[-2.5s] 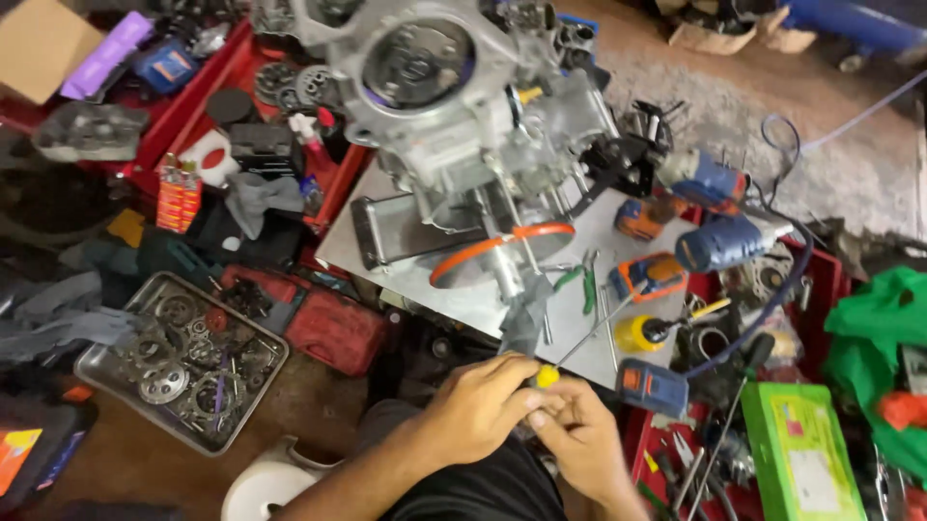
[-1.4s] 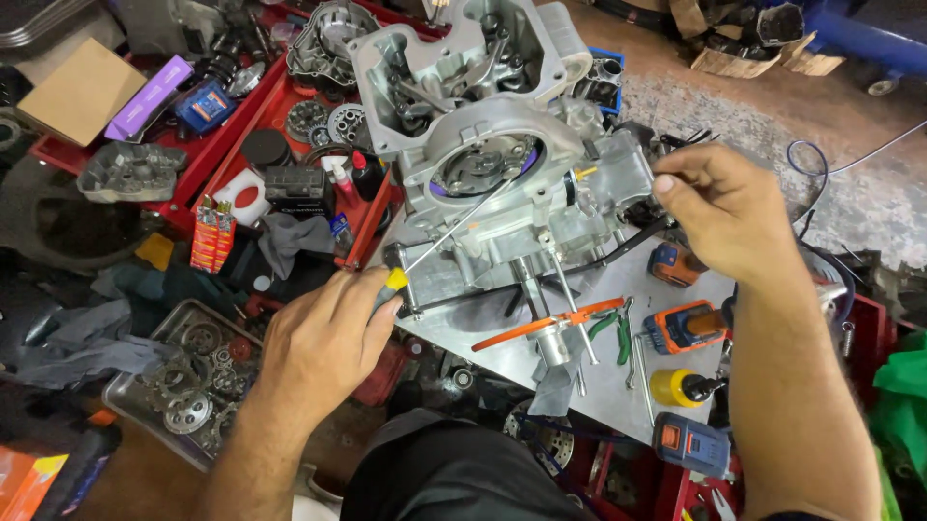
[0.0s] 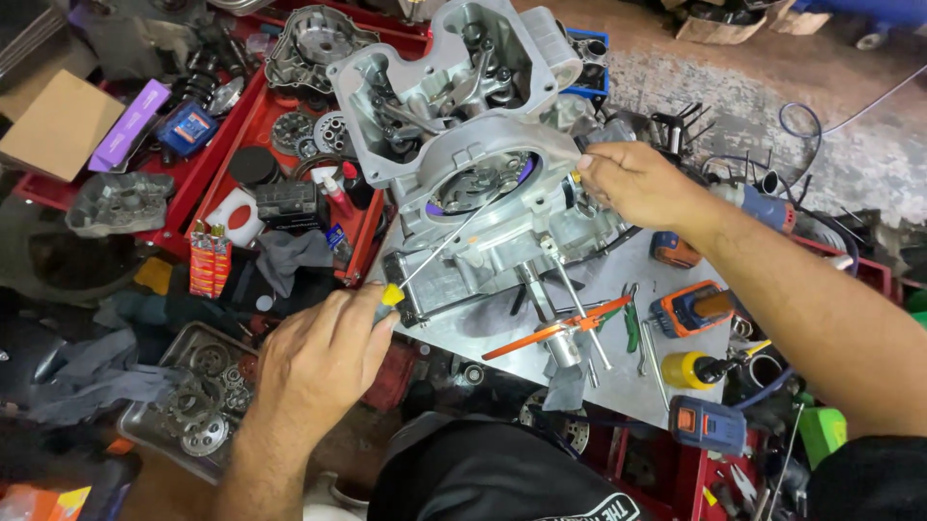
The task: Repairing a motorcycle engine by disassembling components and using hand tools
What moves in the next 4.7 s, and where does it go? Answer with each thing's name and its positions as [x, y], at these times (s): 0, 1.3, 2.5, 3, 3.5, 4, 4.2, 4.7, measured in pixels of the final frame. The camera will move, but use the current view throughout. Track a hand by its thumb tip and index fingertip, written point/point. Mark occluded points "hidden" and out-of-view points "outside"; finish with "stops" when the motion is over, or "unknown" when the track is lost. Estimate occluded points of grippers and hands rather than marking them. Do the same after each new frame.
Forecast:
yellow-and-gray-handled screwdriver: [423, 266] [425, 267] [414, 279] [417, 274] [377, 313] [482, 418] [560, 361] [625, 357]
gray cloth rag: [565, 385] [565, 385] [565, 385] [565, 385] [565, 385] [565, 385] [612, 355] [628, 331]
left hand: [395, 315]/[381, 289] [386, 314]/[369, 292] [389, 308]/[374, 279] [392, 300]/[380, 271] [371, 332]/[360, 309] [473, 435]/[470, 420] [565, 379]/[556, 366] [546, 384]/[544, 377]
right hand: [581, 163]/[599, 190] [587, 167]/[596, 192] [583, 165]/[593, 197] [586, 164]/[592, 196] [653, 169]/[645, 173] [605, 426]/[601, 429] [600, 415]/[594, 413] [614, 421]/[616, 405]

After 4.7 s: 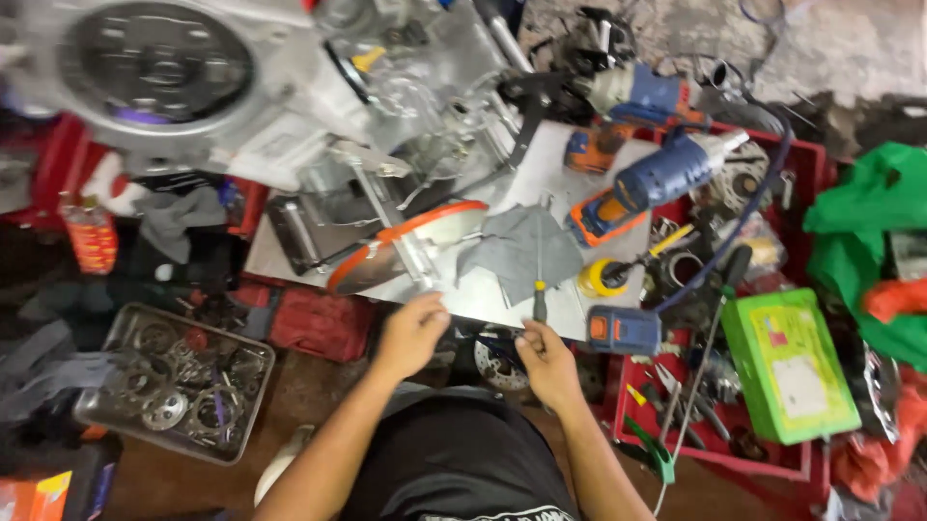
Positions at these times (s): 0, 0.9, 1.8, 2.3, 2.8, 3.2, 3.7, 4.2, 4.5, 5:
gray cloth rag: [519, 253] [519, 253] [519, 253] [517, 258] [558, 301] outside outside outside outside outside
silver motorcycle engine on stand: [275, 101] [380, 96] [346, 81] stops
left hand: [445, 315]/[446, 307] [321, 266]/[295, 253] [338, 324]/[330, 332] [459, 240]/[472, 227] [682, 279]/[691, 262] unknown
right hand: [522, 341]/[527, 325] [544, 86]/[539, 72] [469, 459]/[480, 464] outside outside outside outside outside outside outside

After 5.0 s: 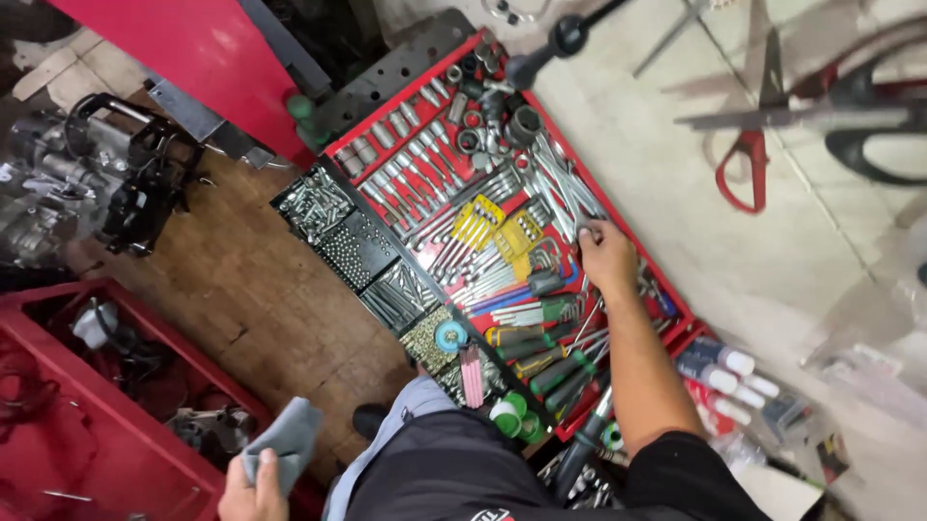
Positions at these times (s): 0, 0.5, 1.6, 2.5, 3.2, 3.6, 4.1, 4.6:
gray cloth rag: [285, 443] [326, 430] [342, 480] [310, 404] [284, 504] outside outside outside
left hand: [264, 453]/[261, 454] [267, 459]/[312, 409] [293, 484]/[330, 483] [309, 419]/[298, 444] outside outside outside outside
right hand: [582, 232]/[586, 226] [375, 452]/[365, 438] [354, 517]/[333, 482] [344, 449]/[346, 417] [401, 339]/[392, 318] [340, 380]/[322, 360] unknown

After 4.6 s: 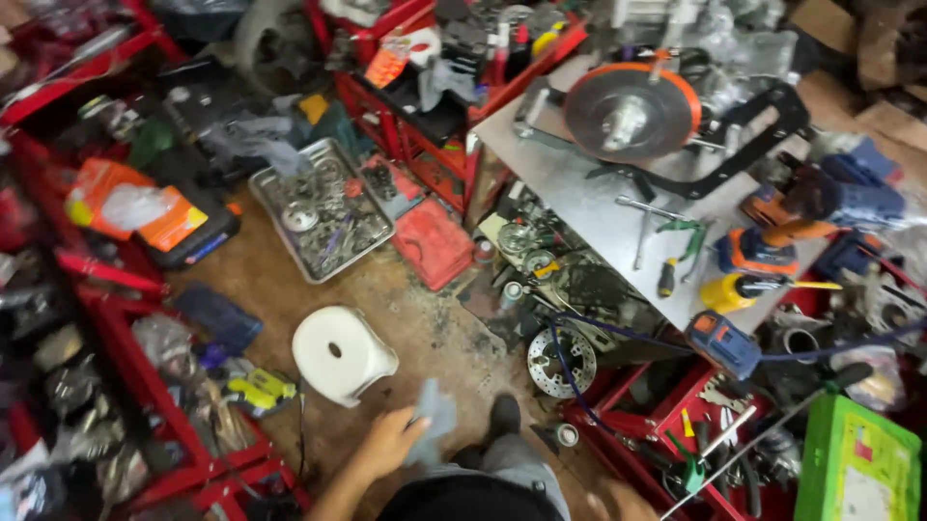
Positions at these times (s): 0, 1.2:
gray cloth rag: [432, 420] [489, 188]
left hand: [431, 417]/[422, 428] [480, 182]/[469, 183]
right hand: [583, 484]/[595, 463] [566, 269]/[579, 270]

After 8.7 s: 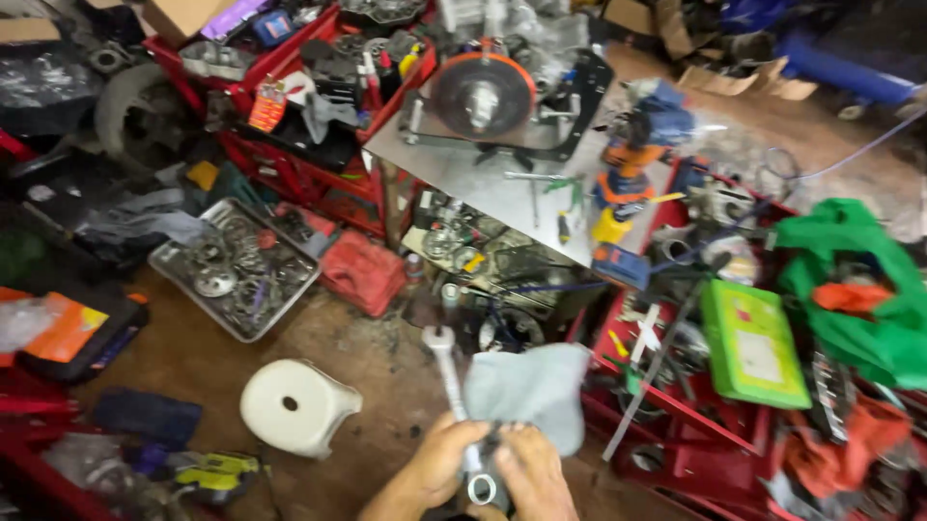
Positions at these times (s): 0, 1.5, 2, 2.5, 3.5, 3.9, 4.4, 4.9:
gray cloth rag: [529, 394] [564, 129] stops
orange-rimmed degree wheel: [482, 98] [475, 77] [469, 55] [481, 92] [507, 78] [478, 95] stops
silver combination wrench: [458, 412] [442, 42] [443, 56] [450, 130] [461, 39] [420, 66] [443, 94] [453, 112]
left hand: [489, 429]/[482, 427] [402, 44]/[408, 47] [416, 61]/[427, 59] [430, 140]/[437, 142] [471, 66]/[476, 67] [425, 72]/[424, 74] [435, 101]/[417, 103] [442, 113]/[438, 121]
right hand: [470, 511]/[497, 445] [532, 124]/[558, 105] [542, 99]/[542, 102] [544, 129]/[539, 128] [547, 115]/[536, 127] [555, 120]/[536, 132] [551, 130]/[522, 131] [558, 128]/[537, 137]

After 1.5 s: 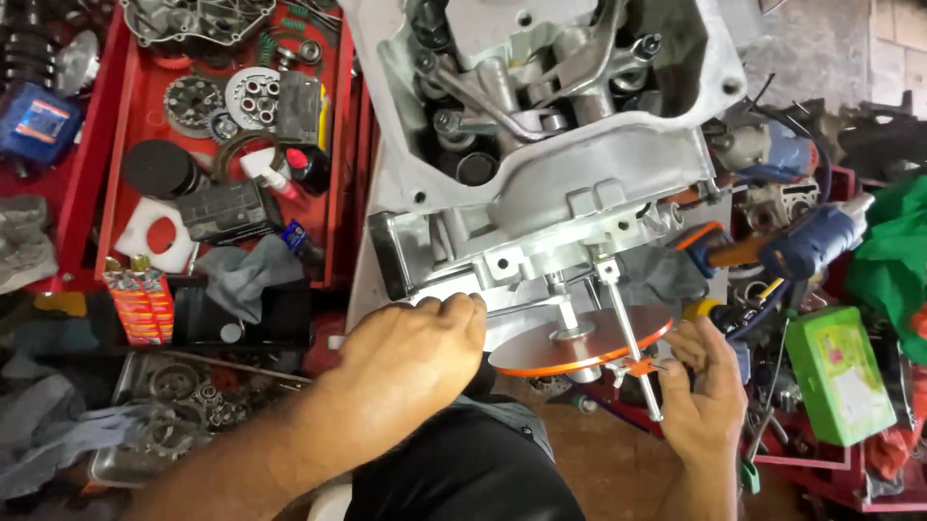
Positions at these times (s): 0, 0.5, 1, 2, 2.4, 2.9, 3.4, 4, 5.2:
orange-rimmed degree wheel: [582, 344] [593, 362] [579, 334] [638, 335] [576, 342] [575, 349] [579, 343] [584, 358] [587, 360]
silver combination wrench: [510, 308] [504, 307] [491, 310] [533, 279] [461, 318] [493, 311] [502, 307] [487, 317] [493, 318]
left hand: [441, 336]/[451, 335] [466, 338]/[475, 315] [474, 341]/[478, 330] [586, 354]/[576, 322] [476, 330]/[473, 329] [485, 327]/[457, 337] [490, 320]/[481, 321] [465, 333]/[449, 342] [479, 332]/[470, 331]
right hand: [673, 364]/[705, 324] [687, 333]/[663, 302] [644, 298]/[631, 290] [665, 308]/[630, 296] [664, 290]/[624, 289] [660, 303]/[608, 299] [670, 300]/[629, 300] [672, 316]/[633, 318] [668, 326]/[636, 313]

